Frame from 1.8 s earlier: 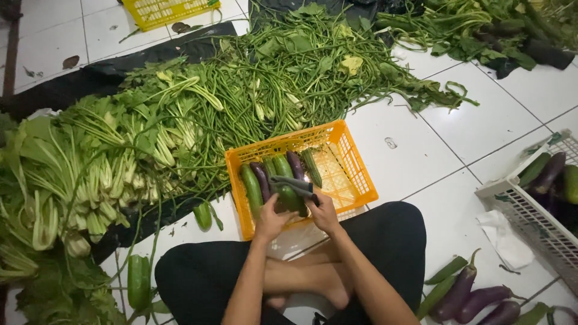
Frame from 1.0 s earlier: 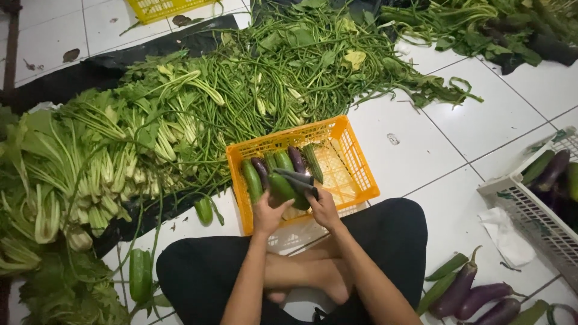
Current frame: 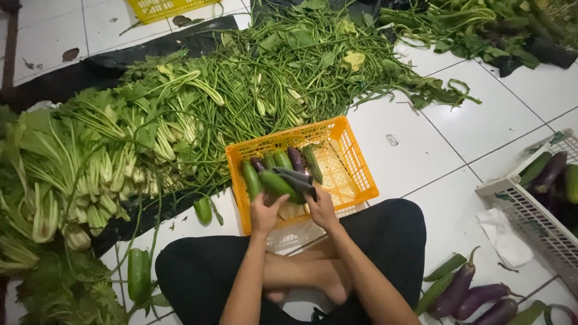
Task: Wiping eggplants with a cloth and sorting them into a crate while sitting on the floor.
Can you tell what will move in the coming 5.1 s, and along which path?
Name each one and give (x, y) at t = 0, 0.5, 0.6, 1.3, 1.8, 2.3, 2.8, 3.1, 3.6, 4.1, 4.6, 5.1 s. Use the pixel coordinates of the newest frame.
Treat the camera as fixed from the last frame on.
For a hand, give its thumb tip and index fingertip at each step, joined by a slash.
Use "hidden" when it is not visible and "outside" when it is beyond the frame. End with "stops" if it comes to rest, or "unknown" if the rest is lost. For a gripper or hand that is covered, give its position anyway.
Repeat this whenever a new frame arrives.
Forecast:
green eggplant: (278, 186) (282, 188) (280, 186) (284, 190) (286, 191) (282, 191) (278, 189) (286, 194) (287, 193) stops
left hand: (291, 196)/(275, 190) (295, 199)/(280, 188) (293, 196)/(279, 185) (294, 199)/(280, 188) (295, 204)/(282, 189) (295, 202)/(280, 187) (288, 197)/(274, 185) (294, 206)/(282, 190) (298, 208)/(286, 193) (302, 212)/(290, 194) (294, 215)/(286, 192) (297, 209)/(291, 190)

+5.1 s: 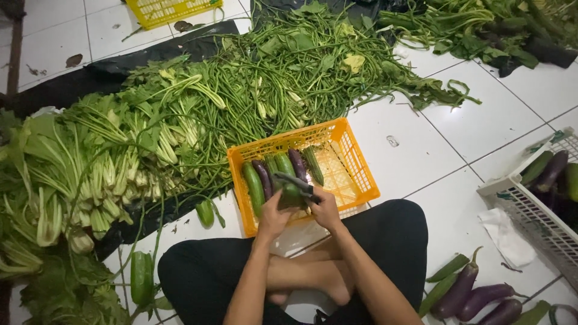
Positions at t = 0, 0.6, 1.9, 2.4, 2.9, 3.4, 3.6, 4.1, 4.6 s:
left hand: (297, 209)/(291, 190) (298, 207)/(289, 189) (296, 213)/(290, 192) (295, 212)/(286, 193) (298, 213)/(292, 202) stops

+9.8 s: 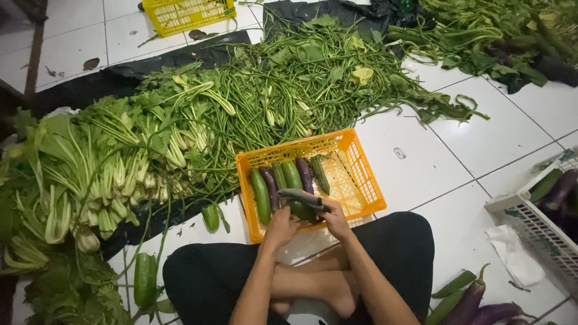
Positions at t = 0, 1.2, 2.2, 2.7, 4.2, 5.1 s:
left hand: (302, 224)/(294, 218) (303, 215)/(296, 198) (302, 219)/(295, 200) (302, 220)/(296, 202) (302, 220)/(297, 204) (293, 222)/(296, 208)
right hand: (313, 210)/(309, 208) (314, 213)/(303, 205) (314, 212)/(306, 204) (312, 210)/(306, 206) (312, 216)/(306, 208) (309, 217)/(298, 203)

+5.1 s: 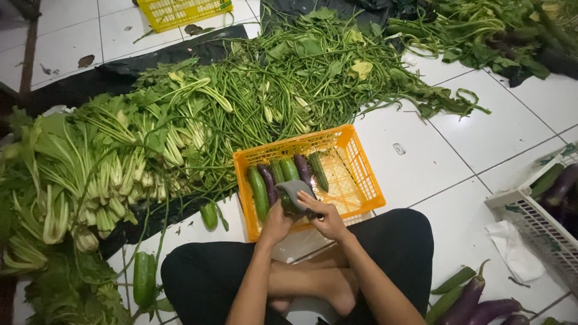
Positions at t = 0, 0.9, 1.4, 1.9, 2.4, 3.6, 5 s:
left hand: (291, 220)/(295, 205) (297, 216)/(291, 197) (298, 212)/(289, 195) (302, 213)/(292, 195) stops

